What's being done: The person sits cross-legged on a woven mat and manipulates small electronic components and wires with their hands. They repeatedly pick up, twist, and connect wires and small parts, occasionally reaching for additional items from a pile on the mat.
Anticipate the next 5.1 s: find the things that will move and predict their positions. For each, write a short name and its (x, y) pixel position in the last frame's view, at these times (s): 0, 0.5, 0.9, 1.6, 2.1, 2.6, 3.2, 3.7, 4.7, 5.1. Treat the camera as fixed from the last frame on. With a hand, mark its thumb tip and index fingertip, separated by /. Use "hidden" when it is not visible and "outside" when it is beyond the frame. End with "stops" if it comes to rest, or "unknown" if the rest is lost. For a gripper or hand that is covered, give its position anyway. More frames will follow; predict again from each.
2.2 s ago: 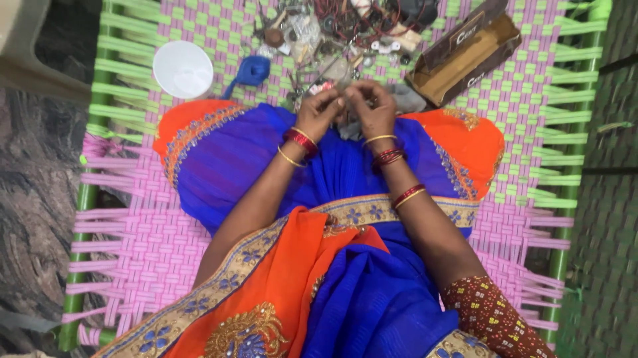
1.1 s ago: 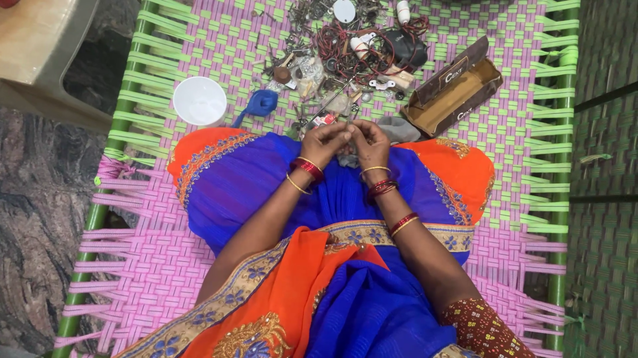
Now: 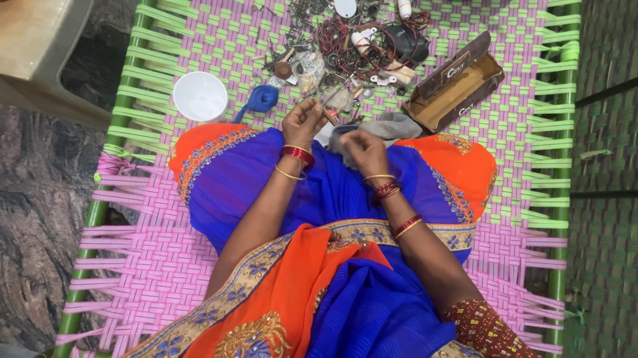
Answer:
small dark nail: (327, 115) (339, 116) (341, 112) (326, 114) (340, 120) (341, 120) (341, 120) (339, 118) hidden hidden
grey cloth rag: (385, 128) (393, 126) (397, 124) (390, 127) (388, 127) (388, 128) (385, 128) (391, 120) (377, 131) (376, 130)
left hand: (319, 108)/(319, 102) (333, 118)/(334, 108) (332, 117)/(334, 107) (313, 105)/(315, 99) (337, 117)/(337, 107) (348, 130)/(353, 115) (336, 117)/(339, 108) (332, 125)/(337, 115) (345, 30)/(344, 27) (333, 40)/(331, 40)
right hand: (346, 139)/(346, 138) (344, 123)/(345, 124) (352, 114)/(352, 113) (338, 127)/(339, 120) (349, 122)/(342, 123) (348, 131)/(341, 128) (363, 116)/(356, 125) (343, 122)/(347, 120) (337, 124)/(335, 128) (324, 136)/(329, 135)

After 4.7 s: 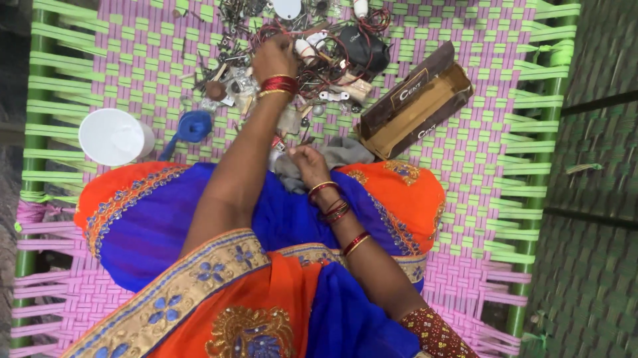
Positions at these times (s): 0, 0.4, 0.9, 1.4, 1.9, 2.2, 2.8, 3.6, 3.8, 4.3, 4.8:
small metal screw: hidden hidden (264, 107) (294, 168) (300, 169) (294, 168) (296, 158) (298, 155) (296, 154) (302, 161) (288, 160)
left hand: (293, 46)/(292, 42) (286, 51)/(284, 50) (268, 115)/(266, 108) (295, 178)/(299, 163) (295, 184)/(298, 175) (294, 173)/(294, 162) (294, 166)/(295, 153) (297, 171)/(296, 150) (297, 172)/(294, 149) (301, 182)/(301, 155) (294, 174)/(290, 149)
right hand: (293, 151)/(291, 154) (276, 168)/(282, 165) (301, 157)/(301, 150) (297, 168)/(301, 162) (306, 157)/(309, 152) (297, 164)/(303, 157) (321, 150)/(320, 146) (301, 157)/(303, 155) (300, 159)/(302, 155) (306, 162)/(308, 158) (293, 171)/(295, 164)

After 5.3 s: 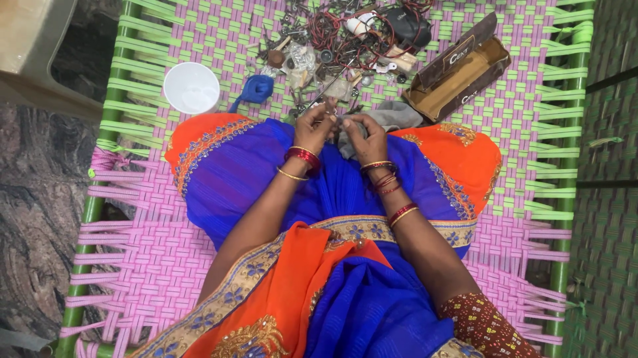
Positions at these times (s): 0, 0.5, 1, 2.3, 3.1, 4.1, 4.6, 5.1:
left hand: (334, 120)/(335, 108) (342, 129)/(344, 127) (325, 111)/(326, 108) (323, 107)/(324, 99) (326, 108)/(325, 102) (330, 114)/(327, 109) (336, 118)/(332, 112) (341, 120)/(336, 113)
right hand: (347, 123)/(348, 120) (346, 122)/(349, 118) (346, 122)/(348, 119) (337, 127)/(341, 122) (337, 121)/(340, 119) (342, 120)/(344, 116) (346, 124)/(341, 124) (344, 125)/(337, 128)

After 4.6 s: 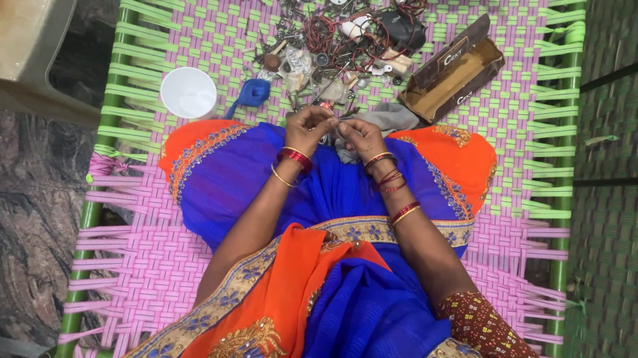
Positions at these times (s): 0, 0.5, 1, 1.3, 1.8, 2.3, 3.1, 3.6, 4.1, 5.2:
short beige peg: (353, 84) (353, 84) (353, 84) (353, 84) (353, 84) (353, 84) (353, 74) hidden hidden (331, 128)
grey cloth rag: (389, 120) (386, 120) (389, 119) (392, 117) (388, 113) (355, 127) (374, 120) (390, 123) (395, 128) (391, 124)
left hand: (334, 121)/(329, 115) (338, 123)/(334, 116) (330, 121)/(333, 112) (334, 132)/(341, 123) (336, 124)/(338, 116) (425, 92)/(423, 86) (346, 80)/(339, 78) (343, 140)/(338, 140) (354, 147)/(346, 146) (331, 126)/(331, 120)
right hand: (343, 127)/(339, 127) (341, 127)/(335, 131) (353, 117)/(349, 115) (350, 117)/(346, 119) (353, 112)/(346, 113) (344, 111)/(336, 117) (329, 127)/(323, 129) (343, 125)/(341, 120) (355, 126)/(351, 128) (340, 133)/(340, 127)

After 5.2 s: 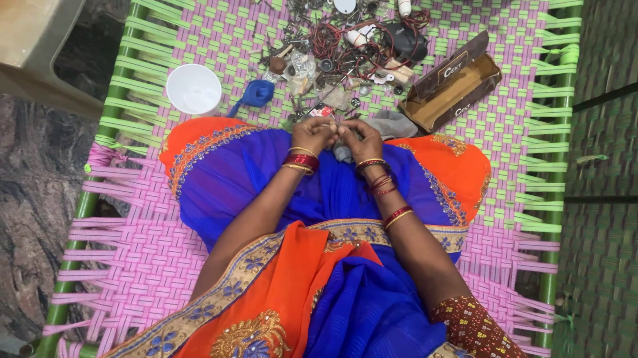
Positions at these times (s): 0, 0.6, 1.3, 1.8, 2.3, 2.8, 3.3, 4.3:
left hand: (332, 126)/(332, 120) (334, 126)/(335, 120) (332, 124)/(334, 120) (334, 123)/(336, 115) (337, 124)/(337, 116) (334, 122)/(333, 114) (327, 115)/(327, 110) (327, 115)/(324, 104)

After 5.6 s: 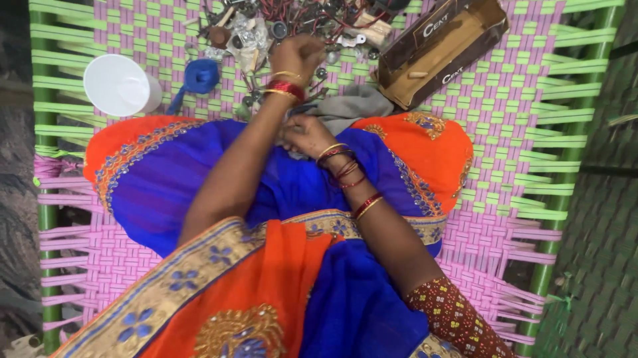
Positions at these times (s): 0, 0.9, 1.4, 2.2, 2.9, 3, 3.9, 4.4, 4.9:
long rusty nail: hidden (290, 92) (307, 118) (300, 116) (306, 106) (307, 106) (326, 102) (323, 103) (325, 98)
grey cloth rag: (349, 107) (357, 108) stops
left hand: (330, 58)/(328, 46) (280, 98)/(288, 99) (299, 135)/(301, 129) (295, 125)/(296, 126) (292, 111)/(294, 129) (294, 111)/(295, 130) (300, 123)/(305, 120) (297, 122)/(298, 119) (300, 120)/(299, 119)
right hand: (285, 134)/(286, 133) (315, 100)/(314, 93) (323, 102)/(320, 99) (309, 111)/(309, 110) (341, 95)/(329, 102) (336, 98)/(324, 103) (337, 95)/(335, 100) (307, 116)/(308, 113) (318, 107)/(328, 105)

